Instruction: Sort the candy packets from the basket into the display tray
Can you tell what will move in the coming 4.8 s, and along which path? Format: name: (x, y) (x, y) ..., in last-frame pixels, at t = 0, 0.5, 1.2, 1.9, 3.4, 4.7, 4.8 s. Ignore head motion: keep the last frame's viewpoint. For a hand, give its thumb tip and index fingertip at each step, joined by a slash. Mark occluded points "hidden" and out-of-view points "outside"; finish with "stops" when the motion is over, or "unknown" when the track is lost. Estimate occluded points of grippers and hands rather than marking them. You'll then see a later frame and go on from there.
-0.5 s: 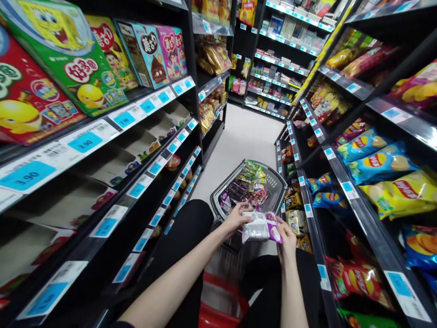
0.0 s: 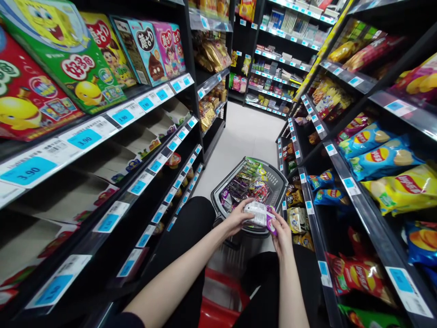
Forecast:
purple and white grape candy packet: (260, 215) (262, 221) (260, 206) (259, 219) (260, 215) stops
left hand: (257, 216)/(253, 199) (255, 209)/(256, 205) (256, 209)/(258, 208) (254, 219)/(256, 208) (255, 210)/(255, 210) stops
right hand: (271, 219)/(272, 212) (277, 219)/(276, 214) (266, 221)/(279, 204) (272, 228)/(275, 215) (272, 224)/(276, 212) (270, 215)/(269, 215) (269, 215)/(267, 214)

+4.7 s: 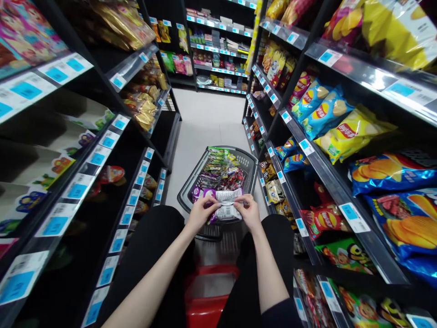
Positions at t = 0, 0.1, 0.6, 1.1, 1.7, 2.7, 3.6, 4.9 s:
left hand: (221, 204)/(218, 206) (219, 202)/(217, 206) (215, 202)/(209, 202) (208, 210)/(220, 194) (217, 202)/(212, 211) (227, 209)/(231, 200) (222, 207)/(222, 195) (218, 202)/(217, 207)
right hand: (235, 202)/(235, 202) (234, 202)/(233, 202) (232, 204)/(236, 204) (249, 200)/(245, 194) (242, 201)/(244, 207) (224, 212)/(221, 218) (240, 205)/(241, 199) (240, 202)/(241, 209)

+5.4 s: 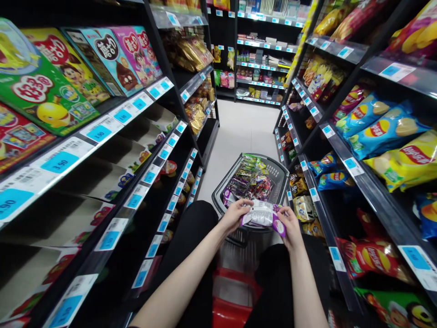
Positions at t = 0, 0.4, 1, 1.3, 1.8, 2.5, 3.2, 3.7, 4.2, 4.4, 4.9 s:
purple and white grape candy packet: (264, 216) (269, 207) (262, 211) (259, 212) (263, 208) (253, 216) (256, 215) (256, 215) (256, 215) hidden hidden
purple and white grape candy packet: hidden hidden hidden hidden hidden hidden (322, 264) (328, 264) (339, 264) (279, 244) (261, 225)
left hand: (253, 208)/(253, 205) (256, 213)/(260, 209) (251, 207)/(246, 216) (248, 202)/(250, 211) (251, 208)/(251, 205) (247, 205)/(247, 201) (253, 220)/(255, 219) (253, 224)/(255, 225) (275, 224)/(279, 234) (260, 211)/(277, 226) (248, 219)/(251, 205)
right hand: (277, 212)/(280, 213) (288, 213)/(286, 206) (276, 213)/(275, 213) (283, 209)/(275, 214) (278, 212)/(277, 210) (260, 221)/(257, 221) (323, 261)/(322, 268) unknown

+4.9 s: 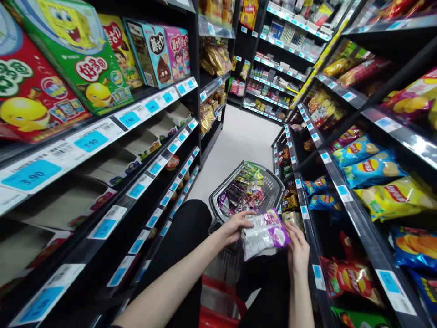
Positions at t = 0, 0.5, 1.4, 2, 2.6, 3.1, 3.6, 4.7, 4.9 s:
purple and white grape candy packet: (264, 234) (260, 231) (264, 227) (267, 222) (260, 227) (262, 220) (268, 223) (266, 223) (273, 223)
left hand: (254, 226)/(256, 214) (254, 225)/(257, 209) (260, 224)/(259, 224) (251, 221)/(261, 218) (254, 221)/(243, 227) (267, 229)/(265, 222) (263, 228)/(257, 199) (252, 223)/(259, 220) (258, 225)/(259, 225)
right hand: (289, 232)/(285, 228) (264, 231)/(261, 226) (280, 228)/(277, 231) (284, 231)/(282, 226) (276, 228)/(277, 239) (255, 232)/(253, 235) (279, 232)/(290, 216) (287, 232)/(285, 228) (285, 229)/(282, 231)

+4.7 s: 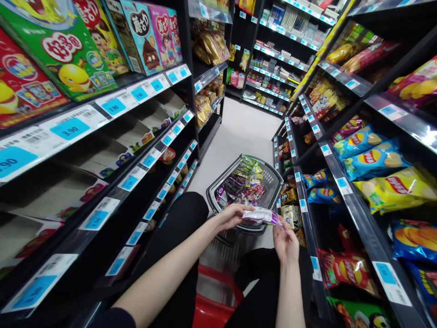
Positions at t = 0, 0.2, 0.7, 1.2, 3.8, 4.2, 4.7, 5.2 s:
purple and white grape candy packet: hidden hidden hidden hidden (277, 260) (253, 224) (252, 245) (261, 210)
left hand: (246, 215)/(253, 213) (252, 218)/(254, 218) (248, 203)/(247, 214) (245, 209)/(246, 209) unknown
right hand: (282, 225)/(280, 221) (281, 221)/(277, 224) (280, 220)/(274, 224) (273, 223)/(275, 219) (302, 305)/(285, 294) (273, 226)/(276, 213) (277, 217)/(265, 216) (269, 218)/(270, 219)

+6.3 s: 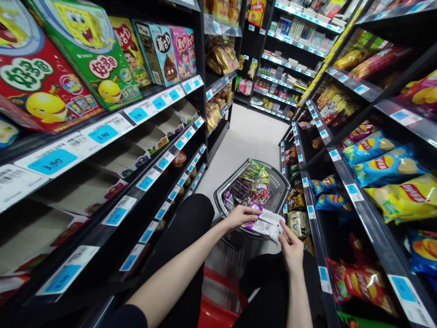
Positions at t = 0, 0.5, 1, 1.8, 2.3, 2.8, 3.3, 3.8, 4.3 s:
left hand: (259, 219)/(261, 214) (258, 215)/(257, 217) (251, 220)/(259, 218) (250, 206)/(245, 214) (268, 225)/(268, 219) (262, 225)/(261, 200) (262, 219)/(262, 220) (256, 218)/(260, 218) (258, 221)/(247, 226)
right hand: (278, 233)/(280, 222) (279, 225)/(279, 226) (281, 230)/(281, 225) (277, 222)/(279, 231) (262, 228)/(259, 223) (278, 233)/(283, 218) (280, 228)/(280, 234) (287, 228)/(285, 226) (279, 228)/(279, 236)

